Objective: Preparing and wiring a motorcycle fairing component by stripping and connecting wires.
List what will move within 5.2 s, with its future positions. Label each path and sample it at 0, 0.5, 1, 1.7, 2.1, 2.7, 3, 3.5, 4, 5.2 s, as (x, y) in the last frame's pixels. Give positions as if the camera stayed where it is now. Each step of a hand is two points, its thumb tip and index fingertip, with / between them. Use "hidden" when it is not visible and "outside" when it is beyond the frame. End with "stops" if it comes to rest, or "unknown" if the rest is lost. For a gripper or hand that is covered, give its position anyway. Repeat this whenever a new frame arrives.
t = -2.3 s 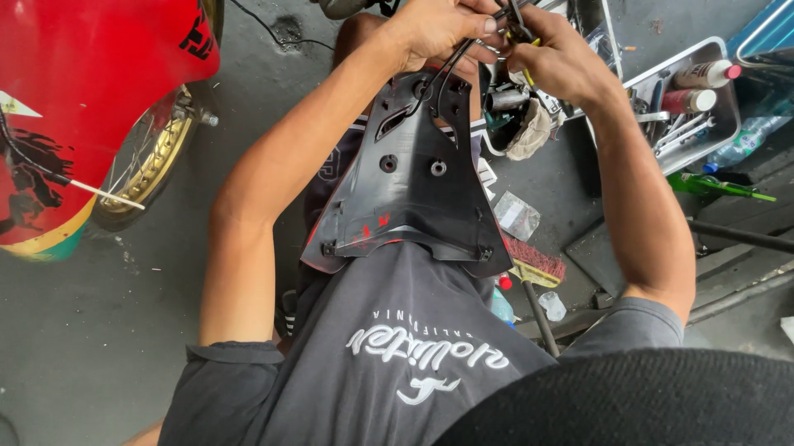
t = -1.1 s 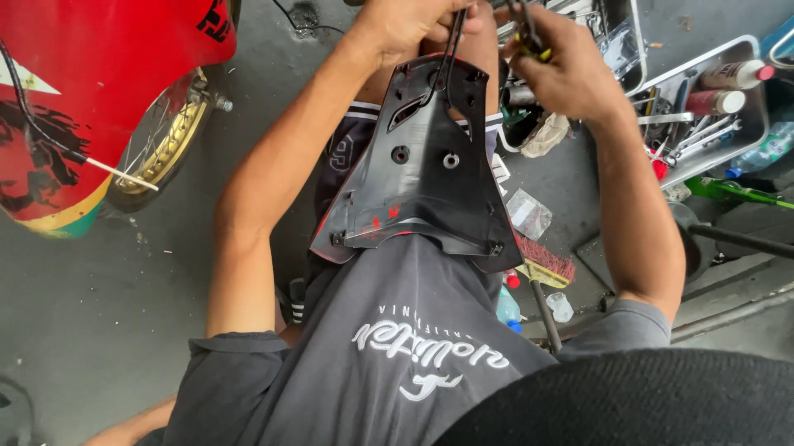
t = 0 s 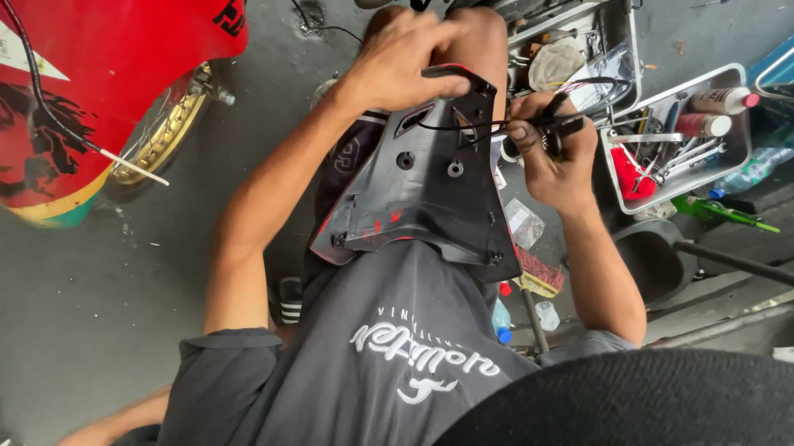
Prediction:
black and red motorcycle fairing panel: (424, 177) (431, 192) (430, 195) (427, 183) (429, 185) (435, 181) stops
yellow-handled wire stripper pliers: (550, 134) (550, 210) (556, 156) (531, 111) (544, 115) (527, 109) (536, 105) (540, 105) (537, 112) (544, 97)
black cables with coloured inner wires: (511, 121) (518, 196) (514, 152) (495, 107) (506, 115) (492, 106) (497, 104) (500, 102) (506, 116) (519, 104)
left hand: (470, 94)/(474, 39) (415, 192)/(443, 144) (393, 186)/(446, 137) (409, 116)/(434, 131) (414, 144)/(419, 132) (449, 121)/(459, 77) (502, 121)/(494, 107) (512, 111)/(505, 112) (512, 127)/(499, 128) (531, 90)/(526, 103)
right hand: (517, 118)/(517, 116) (495, 200)/(509, 204) (516, 156)/(516, 152) (495, 109)/(497, 109) (504, 114)/(505, 115) (488, 108)/(489, 117) (494, 97)/(498, 115) (506, 111)/(497, 98) (522, 134)/(515, 132) (535, 112)/(550, 122)

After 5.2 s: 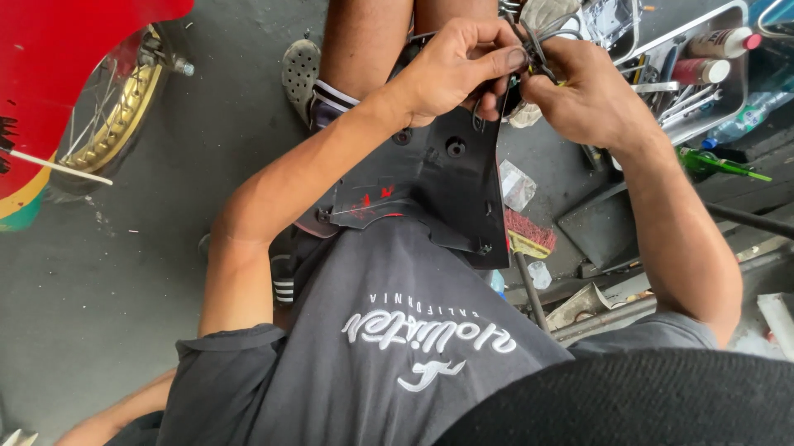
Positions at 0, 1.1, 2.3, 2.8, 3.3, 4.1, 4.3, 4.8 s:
yellow-handled wire stripper pliers: (538, 62) (542, 77) (628, 94) (591, 62) (530, 118) (509, 112) (519, 108) (516, 107)
black cables with coloured inner wires: (511, 72) (523, 63) (508, 74) (465, 55) (485, 78) (490, 94) (494, 95) (497, 98)
left hand: (524, 56)/(518, 70) (516, 74)/(529, 64) (506, 83)/(527, 66) (479, 63)/(476, 57) (495, 79)/(466, 76) (493, 95)/(475, 104) (501, 97)/(489, 95) (503, 103)/(506, 96)
right hand: (529, 79)/(545, 90) (533, 96)/(523, 11) (598, 69)/(639, 31) (532, 53)/(556, 11) (523, 126)/(507, 119) (506, 128)/(510, 128) (508, 127)/(506, 126) (506, 129)/(500, 126)

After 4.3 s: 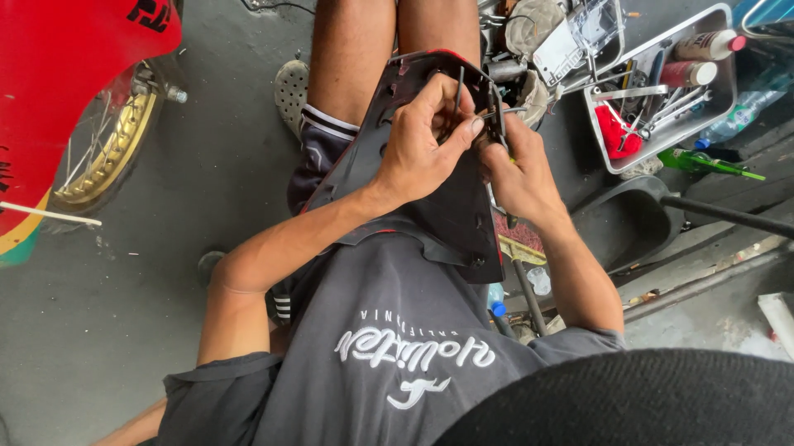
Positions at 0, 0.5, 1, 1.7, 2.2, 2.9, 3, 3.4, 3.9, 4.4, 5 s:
yellow-handled wire stripper pliers: (499, 126) (496, 125) (495, 129) (487, 133) (488, 137) (491, 134) (490, 134) (489, 136) (488, 133) (495, 141) (517, 117)
black cables with coloured inner wires: (471, 116) (476, 118) (476, 119) (475, 118) (477, 120) (478, 119) (478, 119) (474, 119) (472, 116) (485, 125) (483, 113)
left hand: (479, 118)/(466, 117) (483, 123)/(484, 115) (485, 123)/(483, 119) (484, 123)/(492, 119) (482, 128)/(492, 128) (483, 126)/(485, 130) (484, 126)/(485, 130) (482, 128)/(484, 135) (480, 125)/(480, 130) (493, 135)/(483, 141) (490, 117)/(462, 156)
right hand: (489, 145)/(487, 144) (488, 147)/(481, 143) (487, 157)/(481, 148) (483, 143)/(489, 114) (489, 136)/(493, 119) (483, 120)/(498, 113) (486, 118)/(499, 114) (484, 123)/(503, 114) (485, 121)/(498, 117) (486, 157)/(478, 141) (506, 117)/(514, 116)

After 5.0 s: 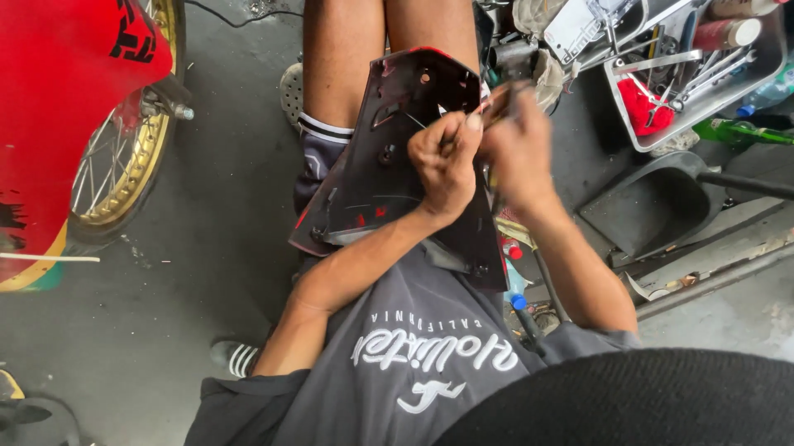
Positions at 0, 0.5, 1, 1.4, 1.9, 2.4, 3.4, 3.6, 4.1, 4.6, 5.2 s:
yellow-handled wire stripper pliers: (511, 114) (587, 102) (569, 105) (584, 109) (497, 139) (479, 125) (478, 128) (477, 127) (477, 131) (478, 132) (484, 127)
black cables with coloured inner wires: (469, 116) (454, 107) (470, 115) (448, 90) (450, 107) (463, 106) (462, 112) (462, 110) (461, 116) stops
left hand: (476, 121)/(451, 162) (444, 125)/(428, 148) (452, 130)/(469, 154) (443, 101)/(469, 74) (449, 106)/(463, 76) (461, 109)/(465, 93) (468, 120)/(469, 108) (468, 120)/(470, 110) (465, 121)/(473, 116) (465, 122)/(472, 124) (468, 123)/(475, 129)
right hand: (499, 114)/(508, 113) (587, 89)/(607, 55) (519, 108)/(536, 46) (558, 105)/(562, 63) (488, 155)/(483, 115) (472, 137)/(476, 101) (478, 144)/(474, 110) (479, 146)/(475, 113) (478, 134)/(481, 109) (480, 124)/(482, 113) (487, 139)/(485, 115)

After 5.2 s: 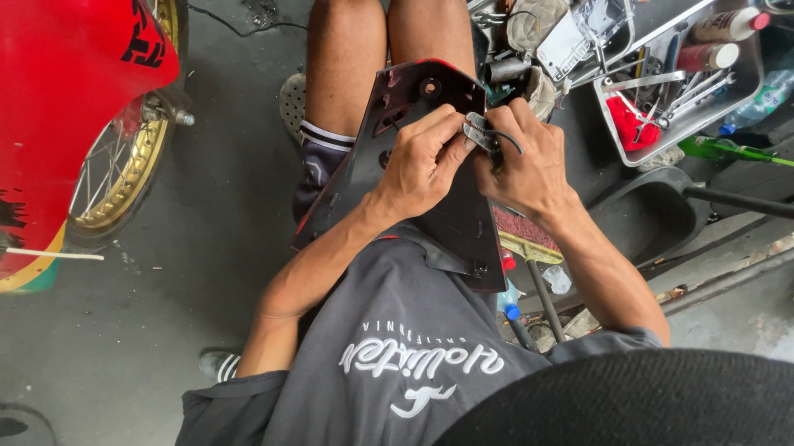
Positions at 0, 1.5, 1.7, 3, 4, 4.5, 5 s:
yellow-handled wire stripper pliers: (485, 136) (477, 99) (478, 114) (550, 101) (507, 148) (506, 138) (506, 136)
black cables with coloured inner wires: (465, 126) (456, 99) (450, 98) (479, 122) (465, 100) stops
left hand: (471, 131)/(477, 138) (447, 99)/(432, 142) (433, 100)/(425, 145) (470, 128)/(485, 140) (471, 100)/(472, 92) (477, 109)/(477, 105) (476, 108)/(476, 105)
right hand: (487, 148)/(486, 125) (454, 109)/(457, 101) (459, 123)/(461, 114) (495, 96)/(523, 57) (494, 154)/(481, 141) (488, 148)/(475, 139) (488, 149)/(475, 138)

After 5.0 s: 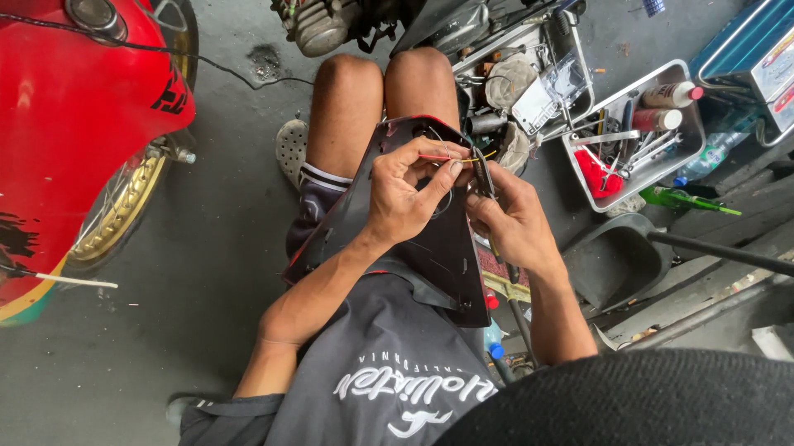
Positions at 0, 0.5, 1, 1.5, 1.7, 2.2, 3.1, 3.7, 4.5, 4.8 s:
yellow-handled wire stripper pliers: (486, 186) (483, 184) (479, 187) (563, 161) (548, 175) (514, 157) (519, 186) (485, 193) stops
black cables with coloured inner wires: (452, 160) (451, 161) (457, 170) (441, 166) (444, 164) (460, 183) (457, 171) (459, 179) stops
left hand: (460, 162)/(460, 159) (459, 164)/(458, 161) (460, 172)/(452, 182) (439, 169)/(437, 166) (439, 164)/(447, 161) (459, 185)/(467, 193) (458, 173)/(457, 170) (459, 182)/(457, 178) (454, 184)/(461, 174) (455, 183)/(462, 173)
right hand: (470, 197)/(459, 187) (474, 197)/(460, 186) (468, 189)/(458, 168) (558, 160)/(555, 134) (534, 174)/(578, 98) (479, 168)/(478, 111) (481, 177)/(507, 132) (470, 199)/(457, 193) (473, 207)/(459, 201) (475, 210)/(460, 200)

